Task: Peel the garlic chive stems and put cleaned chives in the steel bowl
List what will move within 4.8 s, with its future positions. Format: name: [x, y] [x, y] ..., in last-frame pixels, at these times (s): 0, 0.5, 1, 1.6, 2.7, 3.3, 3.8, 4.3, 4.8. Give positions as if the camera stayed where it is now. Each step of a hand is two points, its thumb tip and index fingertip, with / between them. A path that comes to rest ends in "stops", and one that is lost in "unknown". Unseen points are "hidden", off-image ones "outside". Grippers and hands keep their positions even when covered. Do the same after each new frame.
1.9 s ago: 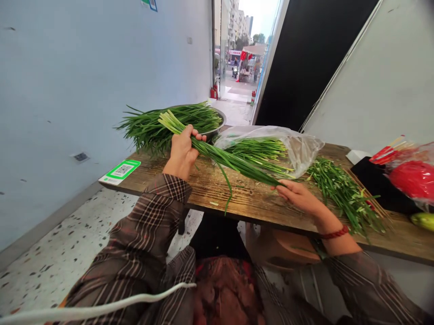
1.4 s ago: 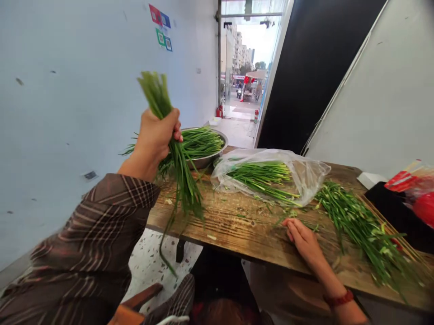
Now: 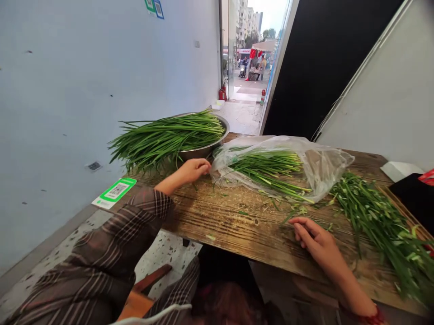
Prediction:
small bunch of garlic chives: hidden hidden hidden hidden [257, 172] [259, 168] [257, 176] [253, 172] [248, 168]
single chive leaf: hidden [204, 161] [251, 171] [235, 159] hidden hidden hidden hidden hidden
left hand: [207, 164]/[209, 166] [205, 171]/[203, 177] [257, 163]/[257, 172] [237, 152]/[240, 159] [248, 167]/[250, 170] [250, 162]/[254, 165] [261, 175]/[257, 185] unknown
right hand: [297, 224]/[291, 222] [281, 169]/[276, 170] [298, 165]/[291, 167] [268, 190]/[260, 191] [269, 182]/[265, 182] [296, 166]/[290, 170] [300, 164]/[295, 171] [293, 185]/[292, 186] [294, 172]/[293, 174]

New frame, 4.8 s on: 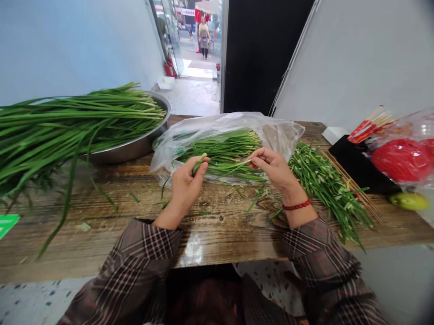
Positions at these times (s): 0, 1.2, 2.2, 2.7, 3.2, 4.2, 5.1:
small bunch of garlic chives: [197, 165] [125, 187] [218, 174] [221, 176] [217, 175] [210, 170] [201, 166]
left hand: [208, 163]/[210, 161] [148, 187]/[166, 191] [228, 177]/[228, 194] [227, 180]/[225, 187] [221, 177]/[216, 186] [217, 170]/[214, 177] [210, 164]/[216, 164]
right hand: [252, 158]/[251, 160] [245, 174]/[244, 172] [239, 170]/[235, 171] [229, 179]/[232, 169] [244, 179]/[243, 183] [240, 182]/[237, 184] [243, 172]/[242, 179]

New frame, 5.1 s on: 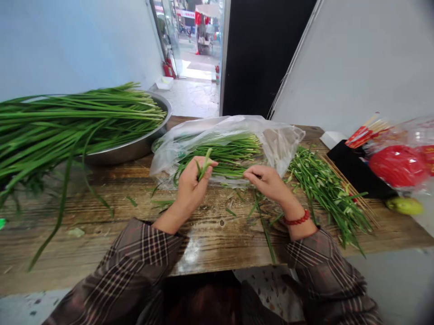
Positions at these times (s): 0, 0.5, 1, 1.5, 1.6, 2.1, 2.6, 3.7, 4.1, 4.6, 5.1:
small bunch of garlic chives: [203, 170] [218, 178] [218, 178] [218, 181] [219, 181] [209, 171] [204, 168] [216, 176] [219, 179] [220, 181] [217, 180]
left hand: [213, 168]/[218, 168] [225, 181]/[223, 190] [225, 180]/[224, 190] [227, 183]/[227, 187] [227, 184]/[226, 187] [217, 173]/[212, 179] [213, 169]/[212, 174] [224, 178]/[219, 189] [228, 182]/[221, 195] [230, 183]/[228, 190] [224, 181]/[219, 190]
right hand: [245, 175]/[244, 183] [259, 161]/[256, 170] [243, 175]/[241, 171] [236, 179]/[237, 182] [236, 175]/[238, 182] [271, 154]/[267, 162] [260, 164]/[258, 166] [238, 175]/[236, 173] [234, 175]/[235, 176] [236, 184]/[233, 175] [247, 177]/[248, 180]

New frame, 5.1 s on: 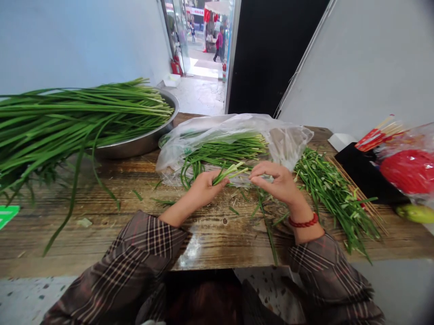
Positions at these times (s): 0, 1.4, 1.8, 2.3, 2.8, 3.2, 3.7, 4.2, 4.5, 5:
small bunch of garlic chives: [221, 177] [221, 177] [222, 177] [210, 164] [208, 166] [212, 169] [218, 172] [205, 162] [204, 162] [225, 179]
left hand: [229, 179]/[223, 187] [229, 179]/[223, 186] [229, 179]/[221, 188] [220, 167]/[217, 175] [219, 167]/[219, 170] [222, 167]/[225, 169] [228, 176]/[221, 189] [220, 164]/[224, 170] [218, 162]/[223, 167] [232, 180]/[230, 187]
right hand: [253, 176]/[253, 179] [245, 177]/[247, 166] [262, 160]/[259, 166] [248, 172]/[244, 171] [249, 171]/[248, 172] [247, 172]/[244, 178] [271, 156]/[264, 166] [246, 167]/[243, 171] [244, 170]/[243, 171] [249, 166]/[249, 168]

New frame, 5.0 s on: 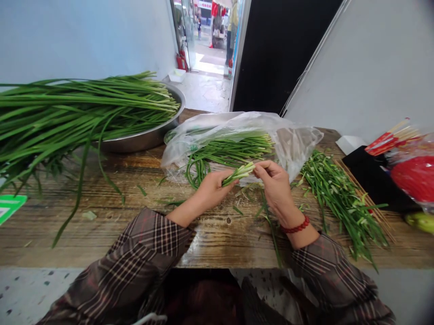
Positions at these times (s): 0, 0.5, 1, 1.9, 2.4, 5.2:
right hand: [256, 165]/[255, 168] [250, 173]/[250, 176] [256, 165]/[256, 165] [265, 167]/[265, 157] [244, 181]/[241, 179] [182, 226]/[183, 210]

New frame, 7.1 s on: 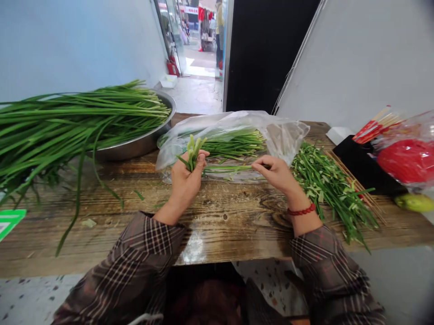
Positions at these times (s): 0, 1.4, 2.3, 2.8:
small bunch of garlic chives: [192, 159] [222, 175] stops
left hand: [203, 154]/[208, 156] [231, 177]/[224, 186] [225, 176]/[221, 183] [227, 176]/[222, 184]
right hand: [253, 166]/[253, 170] [236, 177]/[239, 152] [259, 165]/[260, 168] [235, 172]/[233, 175]

